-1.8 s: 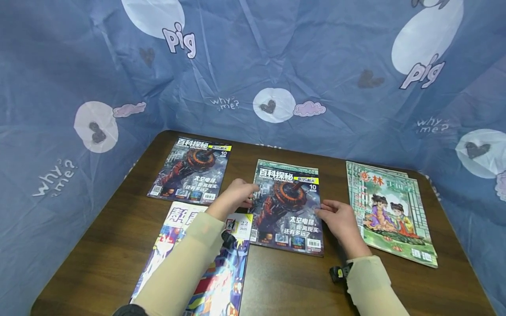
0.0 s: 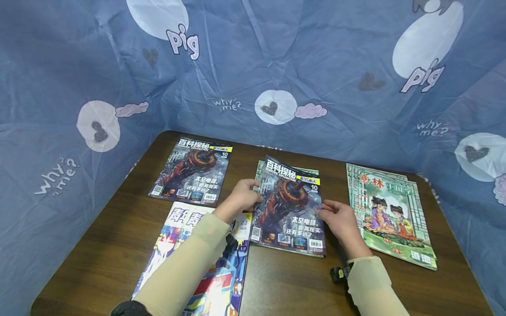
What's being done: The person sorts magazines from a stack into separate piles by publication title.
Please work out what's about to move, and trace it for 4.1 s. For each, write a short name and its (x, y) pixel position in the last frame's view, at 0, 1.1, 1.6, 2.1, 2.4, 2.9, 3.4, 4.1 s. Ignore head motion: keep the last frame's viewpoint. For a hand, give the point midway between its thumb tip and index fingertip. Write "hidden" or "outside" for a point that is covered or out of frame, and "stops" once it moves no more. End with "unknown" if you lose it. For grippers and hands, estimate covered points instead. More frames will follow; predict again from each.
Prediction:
dark science magazine: (289, 205) (290, 200) (285, 198) (273, 196) (264, 197) (249, 192) (235, 184) (219, 175)
left hand: (259, 189) (258, 183) (251, 183) (239, 183) (231, 181) (219, 178) (207, 172) (193, 166)
right hand: (315, 203) (315, 199) (310, 196) (300, 194) (292, 192) (279, 187) (264, 180) (248, 170)

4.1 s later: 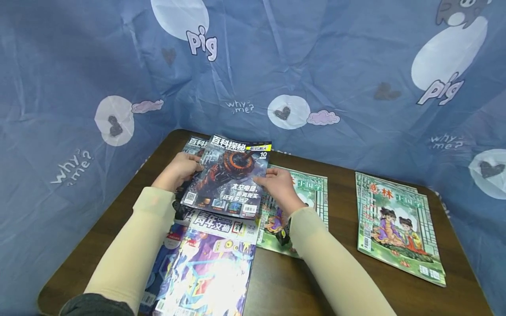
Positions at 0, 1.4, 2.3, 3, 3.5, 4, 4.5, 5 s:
dark science magazine: (229, 176) (215, 168) stops
left hand: (203, 165) (189, 160) (182, 162) (219, 154) (245, 164) (253, 178) (258, 186) (260, 189)
right hand: (257, 173) (239, 168) (240, 172) (257, 164) (294, 173) (329, 193) (333, 201) (331, 204)

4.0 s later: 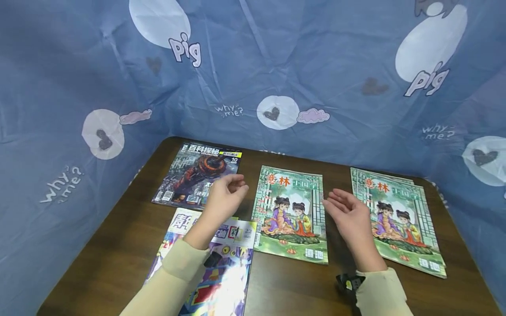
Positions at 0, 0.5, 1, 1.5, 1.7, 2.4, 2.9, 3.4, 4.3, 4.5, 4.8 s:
green illustrated magazine: (291, 212) (291, 212) (291, 212) (291, 212) (291, 212) (291, 212) (291, 211) (291, 209) (297, 201) (301, 198) (309, 197)
left hand: (244, 181) (249, 189) (253, 192) (255, 191) (255, 193) (257, 193) (258, 194) (260, 193) (267, 183) (270, 181) (276, 180)
right hand: (321, 192) (326, 200) (325, 202) (322, 201) (323, 202) (319, 205) (318, 204) (318, 204) (322, 204) (324, 205) (334, 202)

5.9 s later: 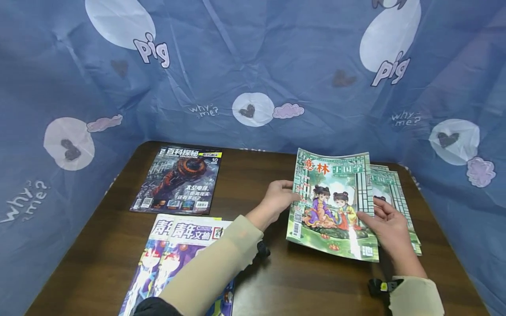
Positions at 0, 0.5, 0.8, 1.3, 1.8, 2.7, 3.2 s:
green illustrated magazine: (332, 204) (350, 205) (363, 206) (377, 209) (379, 207) (378, 211) hidden
left hand: (294, 188) (310, 190) (321, 192) (334, 193) (334, 194) (334, 203) unknown
right hand: (358, 202) (374, 205) (387, 207) (399, 209) (399, 208) (402, 211) unknown

